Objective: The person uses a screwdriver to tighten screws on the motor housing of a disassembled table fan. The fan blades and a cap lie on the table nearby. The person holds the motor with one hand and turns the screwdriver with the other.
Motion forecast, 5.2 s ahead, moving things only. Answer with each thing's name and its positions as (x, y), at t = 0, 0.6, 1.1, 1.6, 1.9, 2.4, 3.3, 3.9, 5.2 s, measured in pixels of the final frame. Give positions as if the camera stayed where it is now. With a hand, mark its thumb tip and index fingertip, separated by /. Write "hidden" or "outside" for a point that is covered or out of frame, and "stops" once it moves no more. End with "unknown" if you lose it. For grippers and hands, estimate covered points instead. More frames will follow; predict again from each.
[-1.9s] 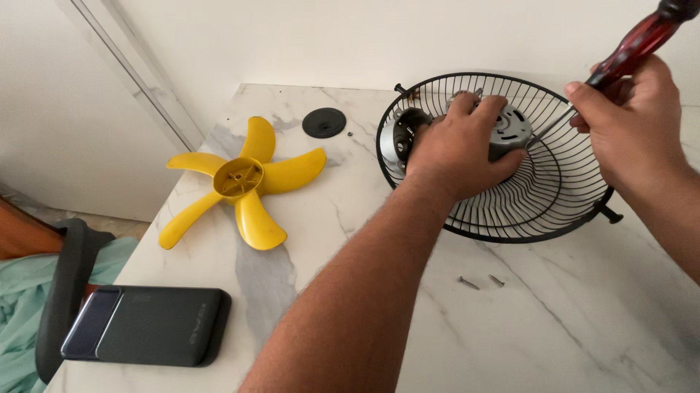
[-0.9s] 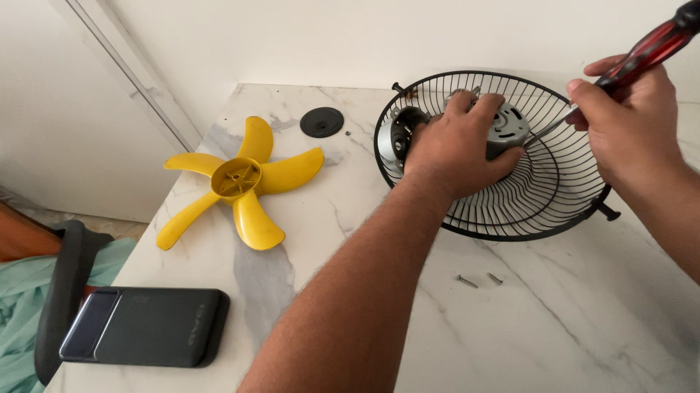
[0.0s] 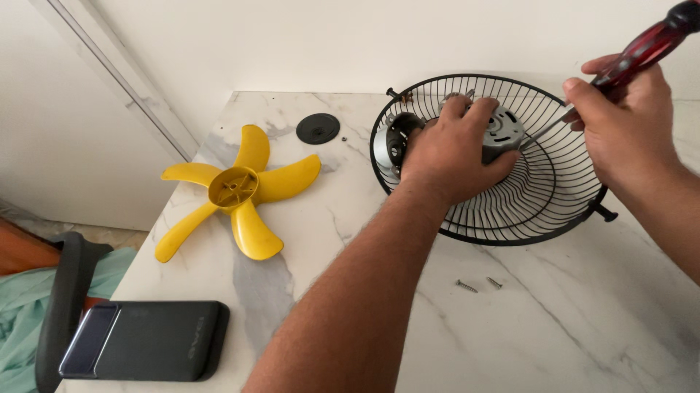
red and black screwdriver: (615, 74) (611, 73) (612, 74) (607, 75) (607, 82) (600, 73) (612, 71) stops
right hand: (576, 87)/(589, 72) (589, 95)/(596, 66) (589, 94)/(593, 64) (587, 93)/(600, 62) (577, 91)/(597, 69) (574, 80)/(581, 81) (582, 79)/(606, 52) (575, 84)/(599, 64) (571, 88)/(584, 76)

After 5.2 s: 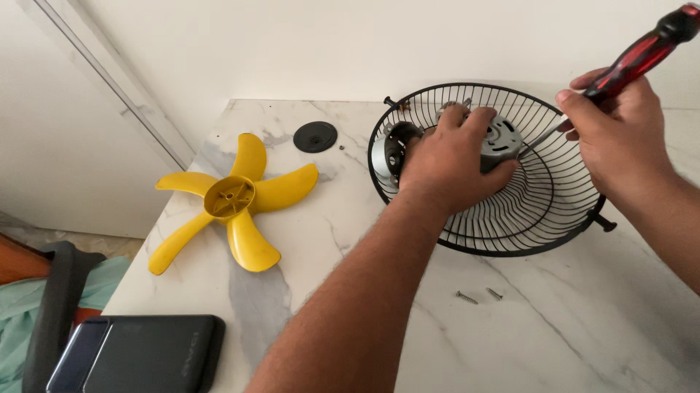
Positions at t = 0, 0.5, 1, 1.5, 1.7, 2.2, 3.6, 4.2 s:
right hand: (567, 97)/(579, 86) (575, 96)/(583, 81) (591, 102)/(586, 76) (573, 95)/(583, 70) (572, 96)/(585, 76) (577, 103)/(582, 78) (566, 92)/(577, 84) (587, 94)/(588, 72)

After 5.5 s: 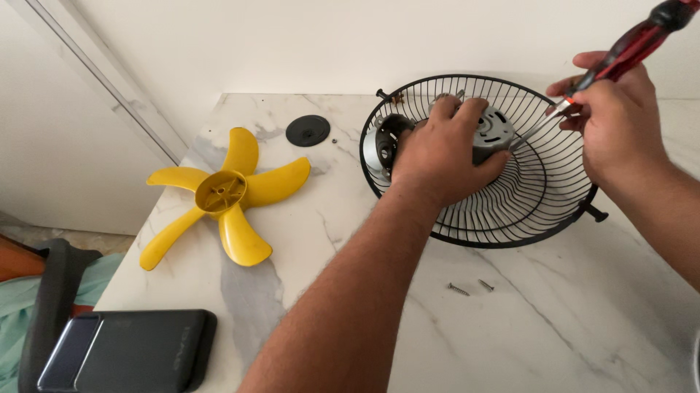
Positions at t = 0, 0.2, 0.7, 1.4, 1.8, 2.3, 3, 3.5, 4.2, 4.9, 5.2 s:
red and black screwdriver: (599, 70) (595, 69) (600, 73) (598, 65) (600, 68) (598, 69) (595, 71) (594, 69) (591, 71) (587, 61) (584, 59)
right hand: (583, 90)/(583, 61) (561, 85)/(574, 70) (566, 88)/(577, 75) (580, 84)/(572, 64) (568, 77)/(572, 66) (577, 87)/(577, 64) (574, 87)/(575, 67) (579, 88)/(575, 67) (583, 89)/(571, 65) (551, 78)/(573, 66) (559, 76)/(571, 56)

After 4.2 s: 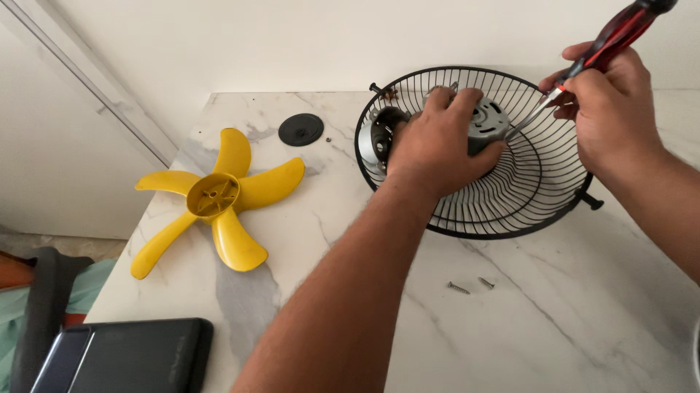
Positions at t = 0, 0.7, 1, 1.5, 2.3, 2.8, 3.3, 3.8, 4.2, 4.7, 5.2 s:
red and black screwdriver: (588, 61) (584, 51) (581, 49) (576, 51) (584, 56) (572, 55) (582, 59) (582, 59) (577, 58) (579, 57) (588, 62)
right hand: (580, 80)/(568, 56) (548, 70)/(570, 56) (556, 67)/(568, 46) (554, 70)/(576, 53) (564, 76)/(569, 49) (547, 71)/(561, 54) (555, 73)/(564, 56) (561, 76)/(568, 47) (549, 74)/(560, 55) (566, 74)/(562, 52) (565, 73)/(573, 47)

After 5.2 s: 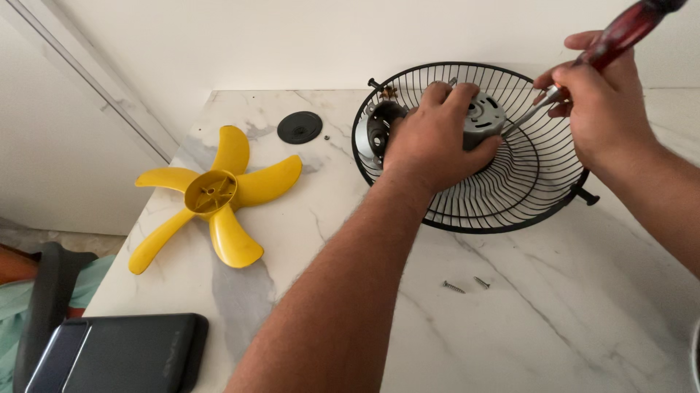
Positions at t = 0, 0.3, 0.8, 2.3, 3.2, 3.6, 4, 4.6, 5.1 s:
red and black screwdriver: (590, 59) (575, 56) (574, 54) (583, 56) (589, 51) (584, 53) (574, 55) (583, 54) (606, 60)
right hand: (566, 70)/(574, 44) (557, 84)/(573, 45) (586, 57)/(571, 49) (579, 66)/(568, 49) (582, 56)/(595, 46) (578, 63)/(584, 53) (569, 73)/(562, 47) (573, 60)/(583, 55) (597, 58)/(606, 46)

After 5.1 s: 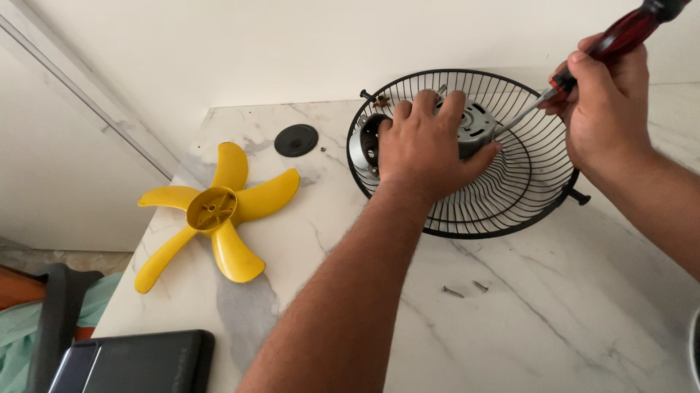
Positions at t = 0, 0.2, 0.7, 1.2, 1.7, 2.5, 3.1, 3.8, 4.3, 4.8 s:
red and black screwdriver: (587, 61) (590, 62) (599, 59) (602, 58) (599, 57) (597, 60) (593, 66) (591, 70) stops
left hand: (495, 151)/(453, 103) (493, 148)/(450, 97) (493, 148)/(450, 97) (491, 145)/(448, 96) (495, 147)/(453, 93) (492, 152)/(454, 93) (494, 146)/(453, 101) (503, 180)/(448, 101) (482, 177)/(453, 110) (484, 175)/(449, 109)
right hand: (578, 60)/(586, 47) (583, 59)/(596, 50) (603, 47)/(618, 47) (600, 49)/(617, 47) (591, 52)/(616, 50) (581, 53)/(617, 46) (588, 55)/(610, 56) (584, 70)/(624, 62) (582, 64)/(625, 53) (583, 64)/(623, 56)

